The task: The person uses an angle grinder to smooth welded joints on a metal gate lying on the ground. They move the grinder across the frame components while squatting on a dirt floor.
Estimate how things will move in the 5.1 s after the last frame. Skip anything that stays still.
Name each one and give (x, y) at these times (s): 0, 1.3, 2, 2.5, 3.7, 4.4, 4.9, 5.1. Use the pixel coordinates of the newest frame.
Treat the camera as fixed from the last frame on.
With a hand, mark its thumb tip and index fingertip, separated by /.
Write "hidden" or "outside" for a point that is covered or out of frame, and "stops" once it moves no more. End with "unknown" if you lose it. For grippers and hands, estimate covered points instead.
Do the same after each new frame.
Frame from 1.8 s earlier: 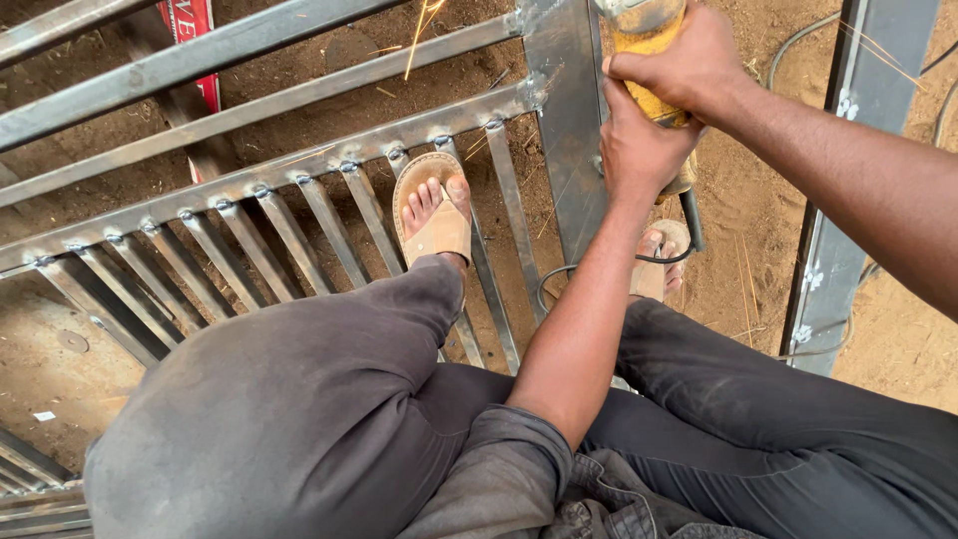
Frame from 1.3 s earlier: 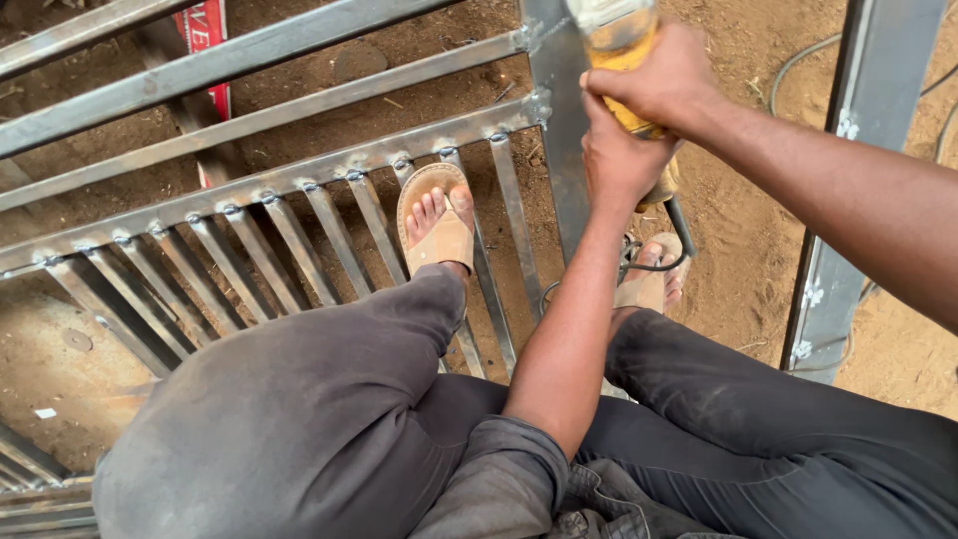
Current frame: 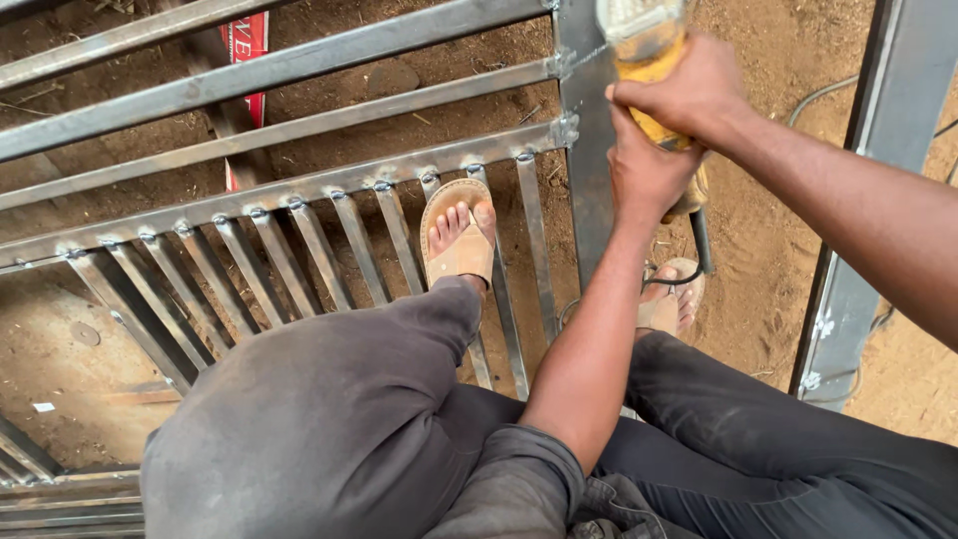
yellow corded angle grinder: (656, 81) (631, 73) (611, 78) (625, 73) (620, 44) (624, 45) (620, 66) (615, 74)
left hand: (713, 137)/(630, 90) (693, 116)/(609, 84) (670, 125)/(593, 87) (681, 125)/(603, 89) (685, 91)/(600, 56) (692, 91)/(606, 60) (689, 116)/(601, 83) (686, 121)/(604, 93)
right hand: (618, 94)/(647, 55) (599, 86)/(620, 49) (580, 90)/(621, 46) (586, 89)/(621, 48) (584, 57)/(610, 18) (592, 61)/(618, 21) (586, 86)/(613, 44) (590, 100)/(616, 59)

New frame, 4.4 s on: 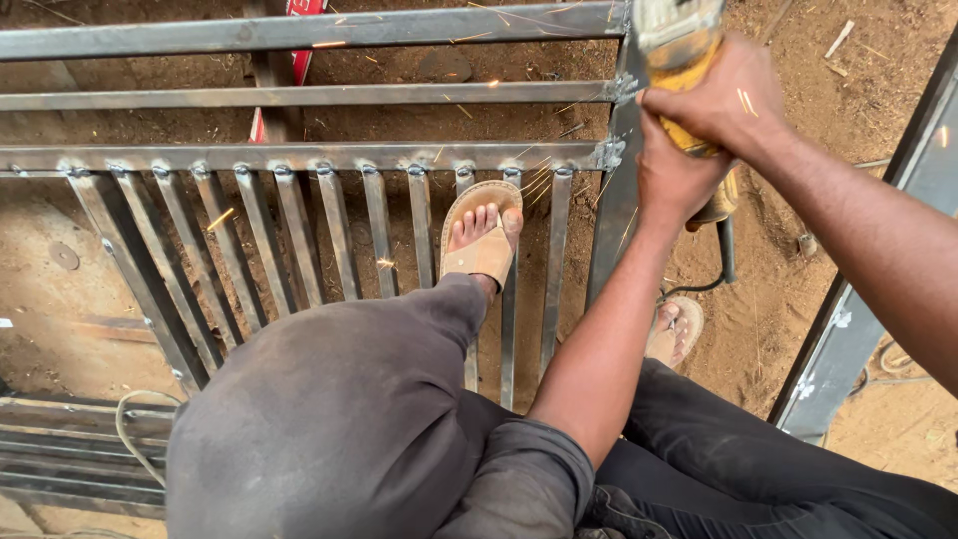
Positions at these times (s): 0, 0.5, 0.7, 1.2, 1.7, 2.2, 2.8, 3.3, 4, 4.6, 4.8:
yellow corded angle grinder: (686, 87) (678, 105) (671, 112) (674, 97) (674, 86) (679, 30) (680, 21) (681, 17) (676, 17) (665, 16) (676, 13)
left hand: (743, 144)/(664, 97) (735, 168)/(654, 118) (730, 172)/(655, 128) (727, 162)/(649, 106) (734, 149)/(655, 100) (728, 96)/(653, 37) (725, 80)/(652, 28) (728, 78)/(659, 23) (728, 77)/(651, 27) (721, 70)/(650, 26) (726, 70)/(657, 19)
right hand: (651, 95)/(683, 62) (642, 118)/(674, 83) (641, 132)/(672, 98) (635, 114)/(665, 86) (644, 99)/(676, 67) (642, 38)/(683, 12) (640, 28)/(687, 7) (643, 25)/(688, 3) (641, 29)/(682, 6) (636, 29)/(681, 3) (638, 22)/outside

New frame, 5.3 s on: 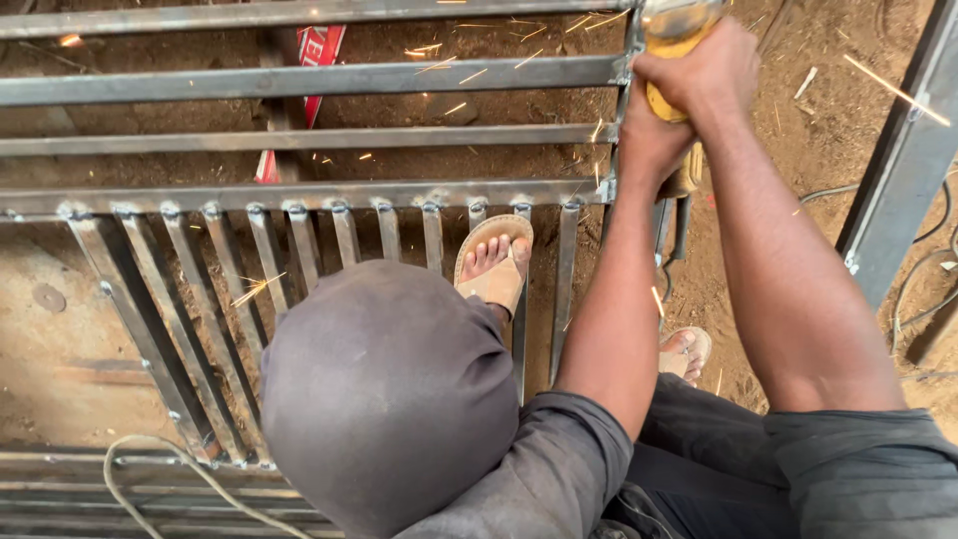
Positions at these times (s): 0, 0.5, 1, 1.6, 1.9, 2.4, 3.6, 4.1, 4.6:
yellow corded angle grinder: (675, 57) (670, 58) (685, 13) outside outside outside outside outside outside
left hand: (720, 108)/(661, 61) (723, 111)/(649, 66) (721, 75)/(653, 14) (718, 51)/outside (719, 49)/outside (740, 39)/outside (731, 30)/outside (721, 29)/outside (739, 41)/(665, 1)
right hand: (639, 66)/(685, 42) (645, 65)/(684, 44) (646, 15)/outside outside outside outside (641, 1)/outside outside outside

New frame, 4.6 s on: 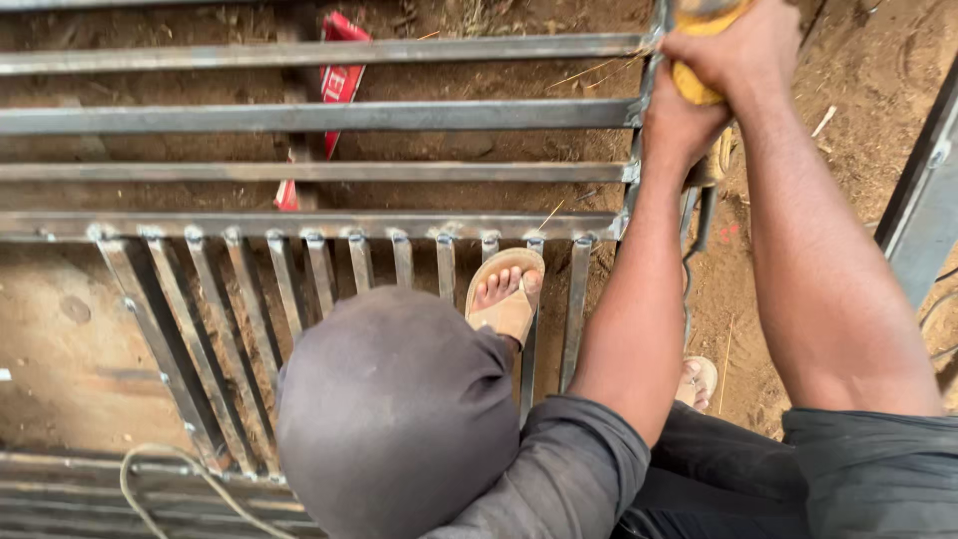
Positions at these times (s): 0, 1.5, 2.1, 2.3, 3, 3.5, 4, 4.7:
yellow corded angle grinder: (704, 37) (735, 120) (751, 125) (740, 128) (739, 114) (732, 119) (837, 204) (896, 233)
left hand: (751, 98)/(678, 55) (777, 186)/(696, 151) (793, 188)/(711, 156) (794, 195)/(703, 159) (784, 186)/(700, 148) (780, 193)/(690, 153) (838, 273)/(806, 198) (868, 294)/(859, 223)
right hand: (674, 41)/(724, 18) (701, 123)/(711, 107) (711, 131)/(724, 118) (705, 137)/(719, 122) (698, 122)/(712, 108) (697, 127)/(710, 112) (812, 189)/(830, 187) (885, 206)/(889, 215)

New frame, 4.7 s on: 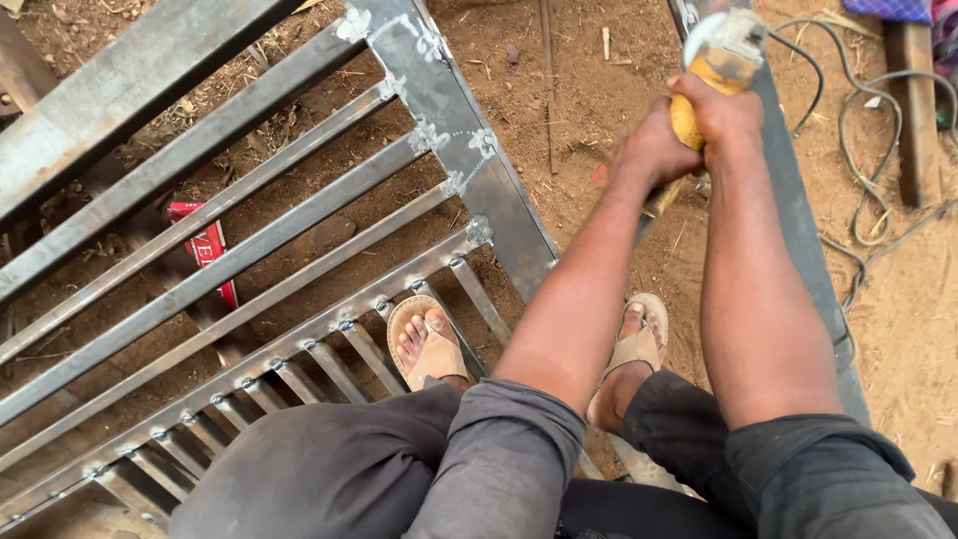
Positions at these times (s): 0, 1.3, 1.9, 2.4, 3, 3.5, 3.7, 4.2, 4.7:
yellow corded angle grinder: (704, 96) (715, 81) (701, 71) (697, 73) (683, 87) (667, 61) outside outside outside
left hand: (710, 162)/(671, 106) (727, 150)/(679, 96) (713, 146)/(674, 89) (727, 137)/(669, 82) (676, 157)/(647, 98) (692, 125)/(636, 81) (731, 44)/(636, 23) outside outside
right hand: (679, 80)/(697, 82) (687, 79)/(709, 66) (677, 66)/(704, 71) (675, 67)/(707, 61) (660, 74)/(672, 78) (634, 65)/(666, 61) (636, 5)/outside outside outside

